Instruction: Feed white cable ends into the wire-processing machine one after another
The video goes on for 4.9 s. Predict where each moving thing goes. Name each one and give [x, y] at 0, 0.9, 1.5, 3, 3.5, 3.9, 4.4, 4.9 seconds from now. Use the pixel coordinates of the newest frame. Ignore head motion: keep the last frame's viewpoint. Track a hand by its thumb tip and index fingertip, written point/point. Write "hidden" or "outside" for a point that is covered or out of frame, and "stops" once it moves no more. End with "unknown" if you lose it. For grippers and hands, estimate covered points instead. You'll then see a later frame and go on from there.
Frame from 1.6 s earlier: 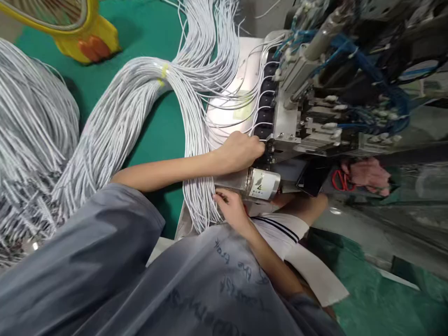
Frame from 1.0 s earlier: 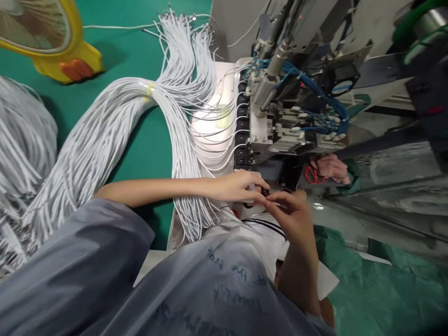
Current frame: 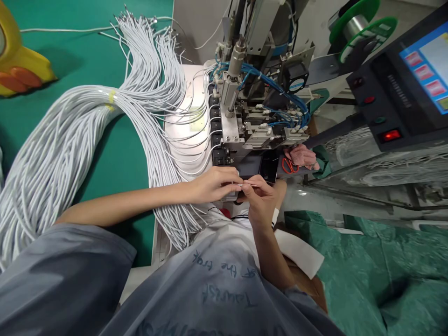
white cable: [242, 184] [241, 182] [232, 160] [225, 160] [219, 145] [213, 147] stops
white cable: hidden hidden hidden hidden hidden [230, 198] [244, 193] [243, 188]
left hand: [243, 187]/[245, 190] [238, 182]/[240, 187] [227, 162]/[224, 166] [211, 161]/[210, 166] [207, 149]/[210, 152] [245, 207]/[245, 199] [247, 197]/[243, 202] [246, 192]/[247, 197]
right hand: [243, 184]/[244, 183] [244, 182]/[240, 188] [245, 161]/[239, 164] [236, 153]/[237, 163] [188, 201]/[183, 204] [223, 205]/[219, 209] [247, 195]/[243, 192] [244, 191]/[243, 187]

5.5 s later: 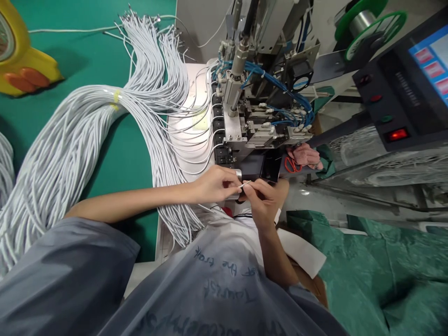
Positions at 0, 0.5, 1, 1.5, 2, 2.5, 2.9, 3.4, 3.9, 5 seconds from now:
white cable: [242, 186] [241, 180] [234, 159] [234, 159] [226, 158] [216, 146] stops
white cable: hidden hidden hidden hidden hidden hidden [246, 185] [245, 182] [243, 184] [234, 160]
left hand: [242, 187]/[238, 192] [239, 182]/[239, 186] [227, 163]/[227, 163] [225, 162]/[234, 158] [212, 159]/[214, 162] [241, 182]/[239, 179] [244, 185]/[247, 186] [245, 184]/[246, 188] [244, 185]/[243, 190] [226, 161]/[225, 162]
right hand: [245, 185]/[240, 186] [246, 177]/[242, 182] [239, 156]/[239, 165] [237, 155]/[239, 164] [245, 155]/[243, 166] unknown

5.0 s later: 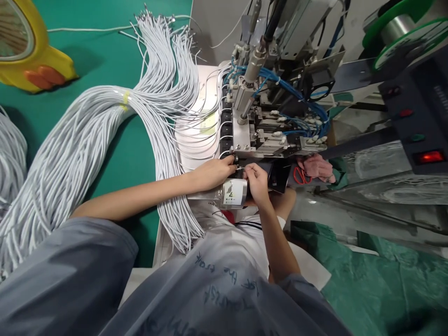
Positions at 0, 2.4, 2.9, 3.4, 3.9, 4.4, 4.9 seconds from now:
white cable: [239, 169] [231, 149] hidden hidden hidden hidden hidden
white cable: hidden hidden hidden [255, 223] [258, 211] [254, 206] [251, 201]
left hand: [231, 170]/[230, 170] [220, 152]/[222, 156] [239, 184]/[232, 183] [255, 215]/[258, 206] [255, 207]/[250, 209] [252, 205]/[251, 206] [247, 199]/[249, 203]

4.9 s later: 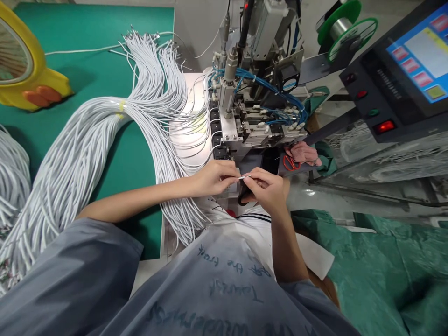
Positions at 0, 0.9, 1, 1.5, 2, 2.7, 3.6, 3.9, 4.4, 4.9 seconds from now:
white cable: [242, 177] [238, 174] [239, 175] [232, 158] [233, 157] [217, 145] [213, 147] stops
white cable: hidden hidden hidden hidden hidden hidden [234, 200] [245, 175] [242, 171] [241, 168]
left hand: [240, 179]/[243, 184] [237, 177]/[233, 182] [239, 177]/[235, 182] [229, 159]/[224, 165] [223, 162]/[229, 159] [208, 151]/[212, 150] [245, 191]/[246, 190] [240, 174]/[242, 174] [236, 168]/[239, 173] [237, 167]/[238, 172]
right hand: [245, 178]/[241, 179] [241, 174]/[238, 181] [242, 172]/[238, 178] [237, 155]/[238, 163] [235, 154]/[237, 163] [203, 198]/[199, 198] [223, 196]/[217, 194] [238, 175]/[239, 174] [251, 165]/[242, 168] [241, 169]/[241, 169]

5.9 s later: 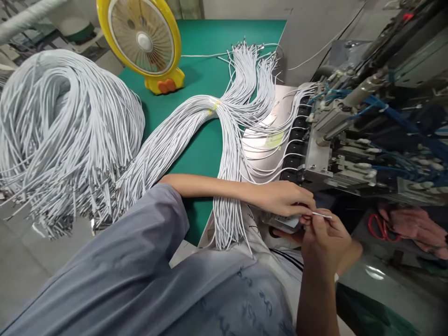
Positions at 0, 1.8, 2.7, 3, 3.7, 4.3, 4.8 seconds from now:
red-handled scissors: [382, 226] [381, 237] [317, 236] [315, 237] [314, 237] [338, 230] [334, 230]
white cable: [320, 215] [309, 231] [315, 214] [311, 216] [313, 217] [312, 216] [315, 220]
left hand: [316, 215]/[311, 218] [307, 229]/[305, 234] [319, 217]/[317, 219] [316, 221]/[316, 223] [315, 221]/[314, 222] [319, 223]/[310, 221] [321, 223]/[306, 226]
right hand: [314, 212]/[314, 214] [379, 233]/[390, 235] [298, 232]/[314, 217] [298, 231]/[313, 217] [302, 233]/[314, 221] [317, 219]/[337, 213] [314, 218]/[334, 212]

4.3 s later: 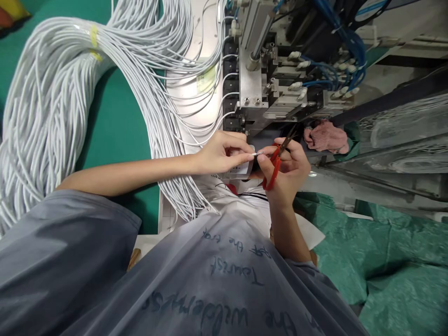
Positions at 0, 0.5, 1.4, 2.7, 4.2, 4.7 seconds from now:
red-handled scissors: [278, 159] [275, 160] [346, 149] [336, 136] stops
white cable: [253, 154] [257, 157] [257, 171] [253, 150] [249, 133] [250, 133]
left hand: [259, 159]/[254, 160] [259, 159]/[251, 167] [256, 172]/[248, 177] [261, 153]/[250, 155] [242, 135]/[241, 138] [239, 134]/[242, 135]
right hand: [258, 155]/[276, 141] [256, 156]/[273, 142] [344, 148]/[352, 141] [257, 151]/[252, 152] [253, 130]/[252, 135] [253, 131]/[253, 137]

